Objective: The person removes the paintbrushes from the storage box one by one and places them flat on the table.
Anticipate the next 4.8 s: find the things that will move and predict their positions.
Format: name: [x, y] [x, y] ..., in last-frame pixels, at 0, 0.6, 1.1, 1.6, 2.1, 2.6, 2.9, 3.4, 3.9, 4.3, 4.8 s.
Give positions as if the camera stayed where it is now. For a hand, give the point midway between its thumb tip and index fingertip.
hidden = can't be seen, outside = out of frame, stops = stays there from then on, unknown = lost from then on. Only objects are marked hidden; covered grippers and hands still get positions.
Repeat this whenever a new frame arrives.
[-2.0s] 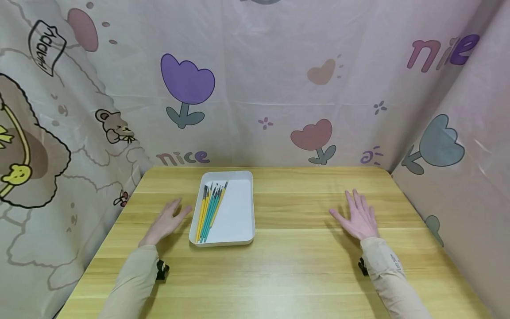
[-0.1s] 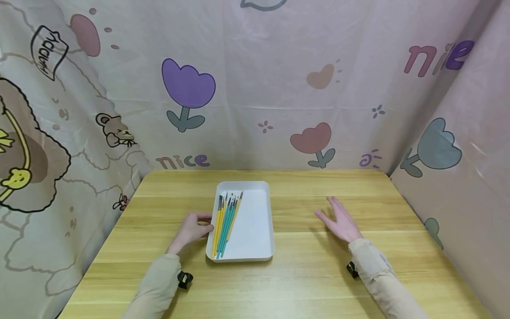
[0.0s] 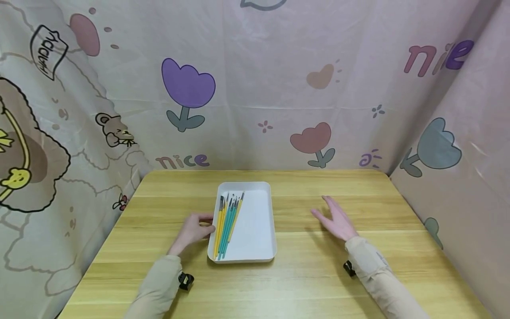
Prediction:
right hand: [316, 203] [296, 200] [277, 199] [259, 202] [243, 208] [239, 209] [239, 209] [238, 208] [236, 210] stops

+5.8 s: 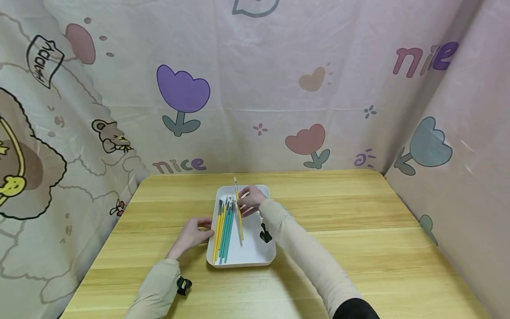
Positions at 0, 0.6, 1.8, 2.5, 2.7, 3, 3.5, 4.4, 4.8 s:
yellow paintbrush: [239, 209] [254, 207] [299, 215] [315, 220] [317, 221] stops
right hand: [231, 203] [248, 201] [294, 209] [310, 214] [311, 215] [312, 216] [314, 216] [313, 215] [311, 210]

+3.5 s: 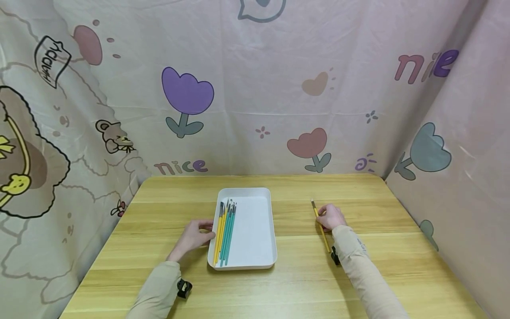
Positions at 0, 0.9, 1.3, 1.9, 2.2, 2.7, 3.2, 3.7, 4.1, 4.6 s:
right hand: [315, 219] [314, 218] [312, 213] [300, 207] [292, 206] [272, 208] [251, 212] [235, 214] [226, 216] [223, 217]

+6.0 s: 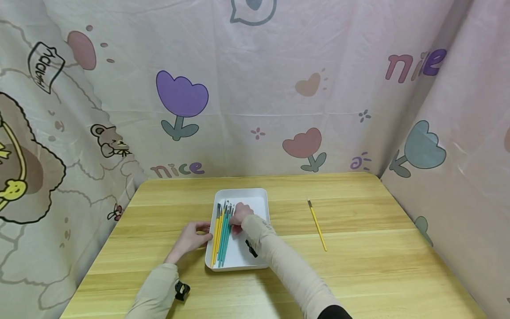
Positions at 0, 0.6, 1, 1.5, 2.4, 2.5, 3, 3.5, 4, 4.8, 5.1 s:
teal paintbrush: [229, 234] [232, 234] [234, 233] [235, 232] [238, 226] [238, 225] [242, 223] [247, 220] [255, 219] [280, 216] [291, 218]
right hand: [227, 224] [225, 224] [224, 225] [226, 222] [227, 218] [228, 217] [231, 214] [237, 211] [246, 209] [271, 206] [283, 208]

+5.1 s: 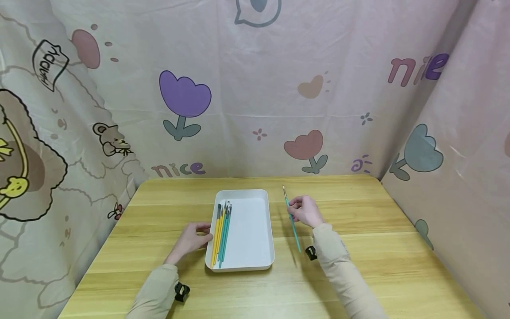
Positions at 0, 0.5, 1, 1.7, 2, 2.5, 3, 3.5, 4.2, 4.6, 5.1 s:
teal paintbrush: [292, 219] [307, 221] [312, 222] [313, 226] [312, 228] [311, 229] [312, 230] [313, 231] [314, 231] stops
right hand: [284, 209] [300, 212] [305, 215] [306, 220] [307, 221] [307, 223] [307, 224] [308, 222] [309, 223] [309, 222] [303, 215]

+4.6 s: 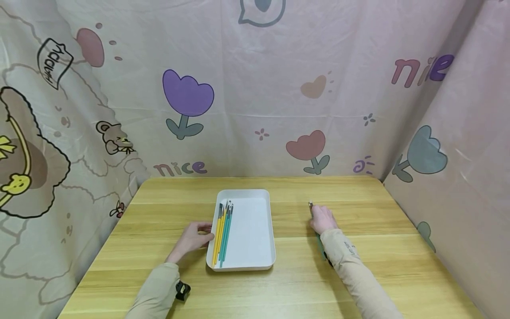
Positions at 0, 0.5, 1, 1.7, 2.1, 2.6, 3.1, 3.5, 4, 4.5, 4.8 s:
right hand: [310, 223] [305, 216] [296, 212] [280, 210] [271, 209] [261, 212] [253, 212] [247, 214] [239, 217] [232, 219] [227, 220]

